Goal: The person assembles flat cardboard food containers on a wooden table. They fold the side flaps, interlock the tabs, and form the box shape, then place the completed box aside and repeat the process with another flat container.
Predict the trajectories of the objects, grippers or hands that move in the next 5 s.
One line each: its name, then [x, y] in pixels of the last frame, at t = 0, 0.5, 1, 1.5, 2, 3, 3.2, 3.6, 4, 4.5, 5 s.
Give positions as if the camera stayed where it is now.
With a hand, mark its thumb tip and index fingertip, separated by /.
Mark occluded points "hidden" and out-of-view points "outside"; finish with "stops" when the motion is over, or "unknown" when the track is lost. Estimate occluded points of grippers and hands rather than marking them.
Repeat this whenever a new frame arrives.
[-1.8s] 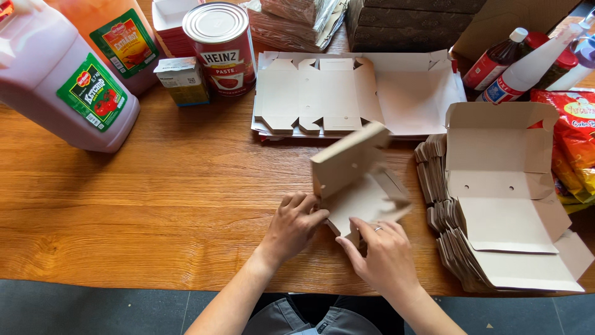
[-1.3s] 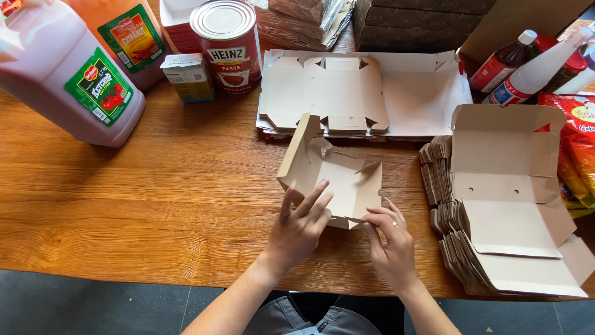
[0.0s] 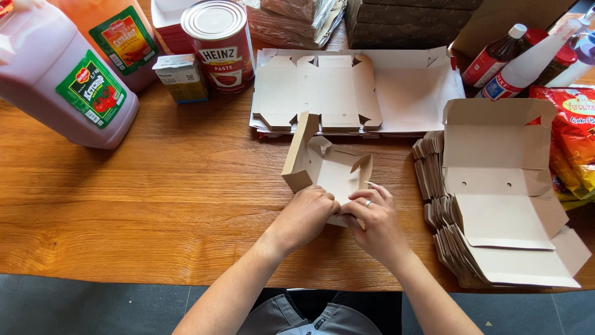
brown cardboard food box: [328, 173] [327, 171] [331, 170] [327, 169] [329, 168] [313, 234] [310, 249] [313, 258] [321, 265] [324, 268] [322, 272]
left hand: [330, 208]/[330, 218] [322, 220]/[329, 220] [309, 214]/[315, 215] [314, 213]/[322, 218] [312, 216]/[323, 216] [337, 179]/[340, 168] [326, 203]/[314, 188] [305, 209]/[308, 207] [308, 217]/[312, 214] [317, 210]/[320, 217] [313, 211]/[318, 215]
right hand: [343, 217]/[342, 214] [338, 220]/[339, 213] [338, 220]/[339, 214] [339, 215]/[339, 213] [330, 218]/[334, 215] [339, 211]/[336, 211] [334, 218]/[332, 216] [346, 208]/[345, 205] [352, 204]/[351, 202] [346, 208]/[344, 208] [342, 216]/[339, 216]

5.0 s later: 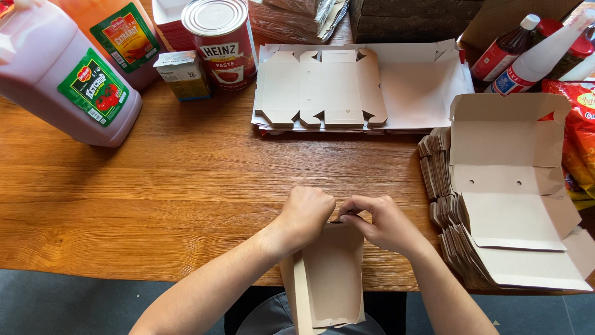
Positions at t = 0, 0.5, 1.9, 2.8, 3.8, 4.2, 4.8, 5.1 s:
brown cardboard food box: [324, 274] [326, 278] [327, 265] [331, 266] [340, 266] [346, 269] [333, 269] [331, 273]
left hand: [316, 211]/[320, 215] [319, 219]/[325, 217] [308, 187]/[317, 201] [311, 217]/[322, 208] [314, 220]/[325, 217] [318, 223]/[327, 220] [320, 214]/[328, 211] [322, 217]/[330, 214]
right hand: [344, 217]/[341, 217] [340, 221]/[338, 219] [354, 220]/[346, 215] [359, 217]/[351, 203] [358, 209]/[352, 209] [350, 211]/[348, 209] [349, 217]/[339, 214] [344, 218]/[333, 215]

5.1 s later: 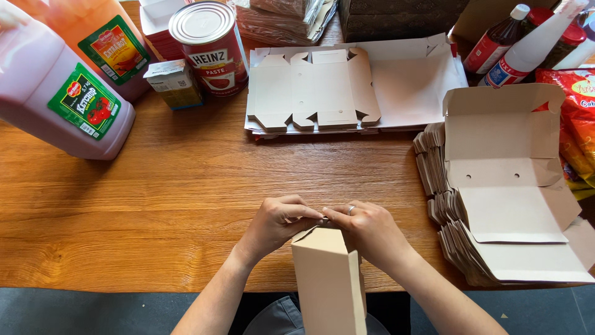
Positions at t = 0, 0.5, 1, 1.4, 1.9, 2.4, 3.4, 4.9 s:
brown cardboard food box: [328, 275] [323, 264] [364, 266] [360, 271] [338, 225] [346, 222] [352, 218] [351, 210]
left hand: [317, 220]/[324, 217] [290, 200]/[315, 202] [313, 232]/[327, 220] [313, 240]/[317, 248] [314, 240]/[323, 245] [322, 244]/[329, 239] [344, 242]/[352, 244] [341, 236]/[348, 231]
right hand: [340, 220]/[329, 217] [346, 214]/[345, 215] [334, 207]/[337, 216] [332, 227]/[323, 223] [341, 258]/[344, 250] [355, 244]/[357, 243] [361, 237]/[353, 239] [361, 236]/[365, 221]

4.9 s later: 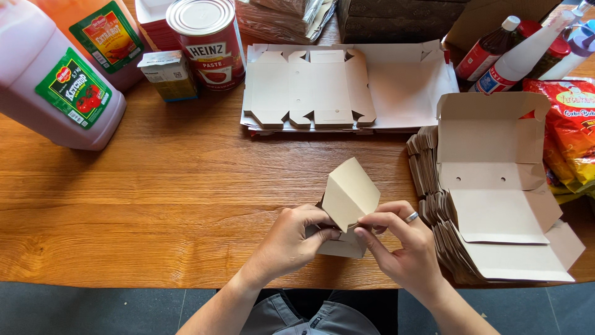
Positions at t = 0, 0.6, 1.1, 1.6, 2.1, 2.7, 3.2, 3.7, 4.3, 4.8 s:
brown cardboard food box: [349, 207] [351, 207] [348, 205] [347, 201] [338, 188] [336, 189] [342, 196] [328, 201] [324, 205] [322, 207]
left hand: [338, 233]/[345, 228] [324, 224]/[325, 213] [327, 237]/[321, 238] [328, 237]/[328, 234] [333, 238]/[329, 233] [345, 246]/[336, 229] [347, 260]/[345, 245] [339, 228]/[324, 210] [355, 194]/[357, 195] [357, 196]/[360, 189]
right hand: [358, 233]/[362, 218] [345, 240]/[348, 234] [350, 238]/[353, 230] [348, 240]/[348, 236] [357, 235]/[349, 222] [363, 233]/[366, 216] [345, 239]/[362, 203] [355, 234]/[354, 199] [361, 226]/[364, 218] [362, 217]/[369, 196]

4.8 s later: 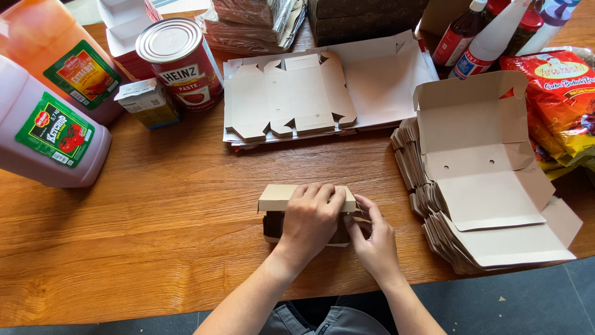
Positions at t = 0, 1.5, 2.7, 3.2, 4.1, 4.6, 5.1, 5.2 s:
brown cardboard food box: [307, 214] [315, 210] [318, 215] [310, 213] [309, 219] [312, 223] [283, 220] [277, 221]
left hand: [338, 199]/[340, 192] [277, 231]/[271, 207] [274, 218]/[271, 193] [278, 222]/[273, 197] [279, 216]/[267, 183] [286, 252]/[273, 212] [238, 210]/[249, 203] [232, 210]/[239, 200]
right hand: [349, 219]/[354, 197] [367, 207]/[357, 186] [366, 206]/[351, 189] [346, 224]/[354, 180] [353, 203]/[356, 174] [354, 214]/[351, 181] [324, 224]/[321, 204] [321, 223]/[316, 207]

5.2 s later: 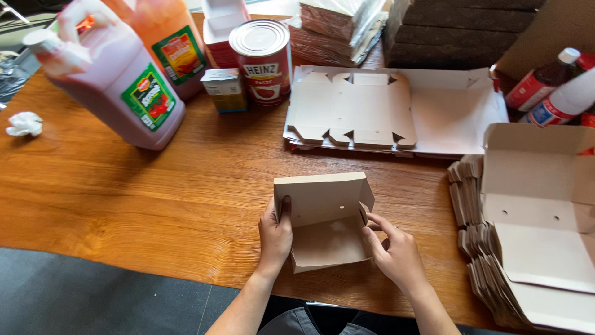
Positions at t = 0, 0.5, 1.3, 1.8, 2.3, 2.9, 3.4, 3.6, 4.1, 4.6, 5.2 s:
brown cardboard food box: [324, 221] [331, 223] [324, 220] [209, 176] [169, 149] [157, 139] [157, 133] [180, 131] stops
flat cardboard container blank: [545, 210] [545, 210] [545, 210] [545, 210] [545, 210] [545, 210] [545, 210] [545, 210] [545, 210] [537, 208] [544, 182]
left hand: [289, 199]/[295, 192] [286, 202]/[298, 200] [283, 196]/[285, 196] [173, 182]/[170, 184] [130, 167]/[128, 167] [142, 167]/[103, 176] [185, 173]/[182, 170] [202, 168]/[192, 158] [362, 217]/[366, 199] [453, 282]/[467, 253] [403, 230]/[409, 201]
right hand: [366, 233]/[364, 217] [362, 200]/[352, 189] [356, 187]/[349, 183] [344, 214]/[343, 186] [342, 215]/[340, 193] [356, 232]/[352, 208] [311, 240]/[306, 213] [317, 247]/[313, 222] [524, 231]/[540, 204] [579, 246]/outside outside

